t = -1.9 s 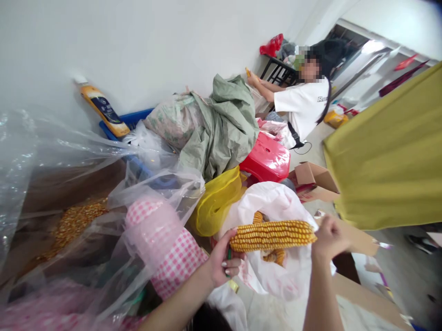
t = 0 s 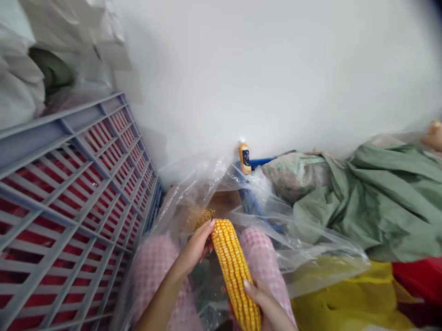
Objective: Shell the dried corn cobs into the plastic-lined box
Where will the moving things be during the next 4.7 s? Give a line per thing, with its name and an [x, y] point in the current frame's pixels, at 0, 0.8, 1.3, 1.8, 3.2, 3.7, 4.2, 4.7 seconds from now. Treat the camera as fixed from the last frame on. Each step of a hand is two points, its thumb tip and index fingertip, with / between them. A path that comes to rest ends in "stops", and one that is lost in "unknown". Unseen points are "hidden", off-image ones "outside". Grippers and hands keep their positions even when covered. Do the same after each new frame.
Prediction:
yellow dried corn cob: [235, 274] [216, 193] [225, 216] [217, 215] [223, 217] [222, 216] stops
clear plastic box liner: [215, 225] [215, 225] [204, 216] [207, 226] stops
right hand: [247, 285]/[233, 273] [226, 177]/[205, 184] [221, 201]/[212, 206] [212, 205]/[209, 202] [212, 209]/[215, 209] stops

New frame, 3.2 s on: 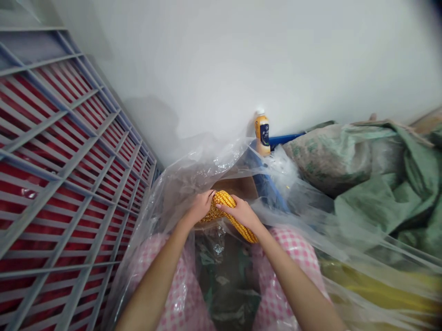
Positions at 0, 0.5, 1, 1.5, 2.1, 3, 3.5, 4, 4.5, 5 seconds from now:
yellow dried corn cob: [235, 215] [234, 214] [233, 214] [231, 211] [227, 207] [229, 208] stops
left hand: [213, 193]/[217, 194] [214, 194]/[217, 194] [212, 193]/[215, 189] [214, 193]/[217, 195] [214, 195]/[216, 197] [213, 201]/[216, 200] [215, 198]/[217, 198] [215, 200]/[217, 201] [213, 197]/[217, 198] [215, 197]/[216, 203]
right hand: [221, 207]/[225, 204] [219, 207]/[225, 204] [218, 206]/[225, 203] [217, 208]/[225, 203] [215, 211]/[223, 200] [217, 214]/[225, 202] stops

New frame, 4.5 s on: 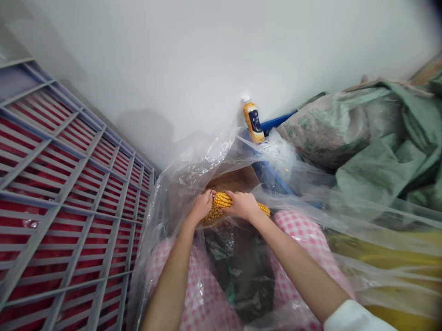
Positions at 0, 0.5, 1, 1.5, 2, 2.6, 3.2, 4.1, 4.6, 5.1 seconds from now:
right hand: [221, 210]/[228, 197] [221, 211]/[228, 199] [219, 208]/[224, 195] [219, 206]/[225, 194] [218, 202]/[225, 191] [220, 203]/[228, 190] [219, 205]/[226, 192] [218, 201]/[225, 188] stops

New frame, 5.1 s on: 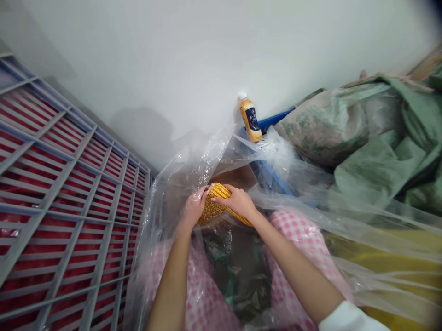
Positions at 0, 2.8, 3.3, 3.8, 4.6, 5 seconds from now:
small green-handled pick tool: [204, 193] hidden hidden hidden [209, 201] hidden
right hand: [214, 200]/[220, 188] [220, 206]/[229, 199] unknown

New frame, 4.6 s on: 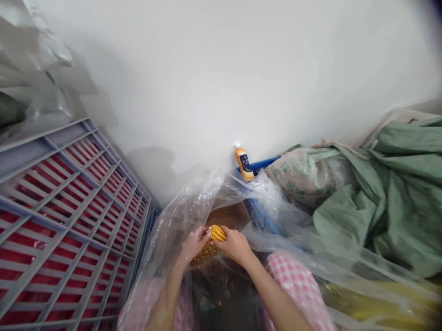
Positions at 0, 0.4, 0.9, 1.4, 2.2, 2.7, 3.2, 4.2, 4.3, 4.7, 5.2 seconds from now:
yellow dried corn cob: [220, 234] [222, 239] [222, 237] [223, 238] [223, 240] [222, 239] [221, 241] [222, 242] [223, 243] [228, 238] [236, 230]
right hand: [213, 243]/[220, 232] [213, 243]/[221, 233] [213, 243]/[221, 233] [215, 243]/[222, 232] [216, 245]/[221, 235] [213, 244]/[221, 233] [211, 249]/[217, 234] [213, 249]/[218, 234] [213, 250]/[218, 234] [220, 222]/[220, 217] [236, 213]/[233, 210]

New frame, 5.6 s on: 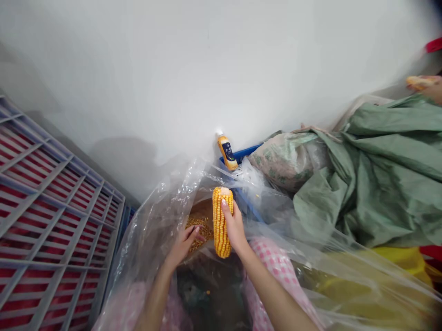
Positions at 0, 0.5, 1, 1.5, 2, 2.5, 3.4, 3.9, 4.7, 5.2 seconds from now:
yellow dried corn cob: [222, 222] [220, 227] [210, 249] [209, 248] [209, 245] [209, 245] [202, 253] [201, 256] stops
small green-handled pick tool: [189, 234] [189, 234] [164, 235] [132, 236] [135, 217] [177, 248] [170, 258] [176, 255] [177, 256] hidden
clear plastic box liner: [202, 251] [202, 251] [202, 251] [194, 255] [189, 263] stops
left hand: [198, 228]/[204, 231] [198, 226]/[203, 226] [185, 223]/[190, 217] [135, 209]/[152, 205] [140, 191]/[146, 189] [187, 221]/[193, 215] [181, 232]/[183, 231] [179, 224]/[184, 235] [183, 230]/[187, 226] [184, 228]/[188, 227]
right hand: [223, 203]/[221, 201] [221, 203]/[212, 205] [198, 224]/[190, 227] [199, 226]/[194, 225] [200, 224]/[194, 221] [199, 226]/[195, 222] [188, 235]/[185, 230] [185, 240]/[185, 235] [188, 233]/[183, 234] [186, 238]/[186, 236]

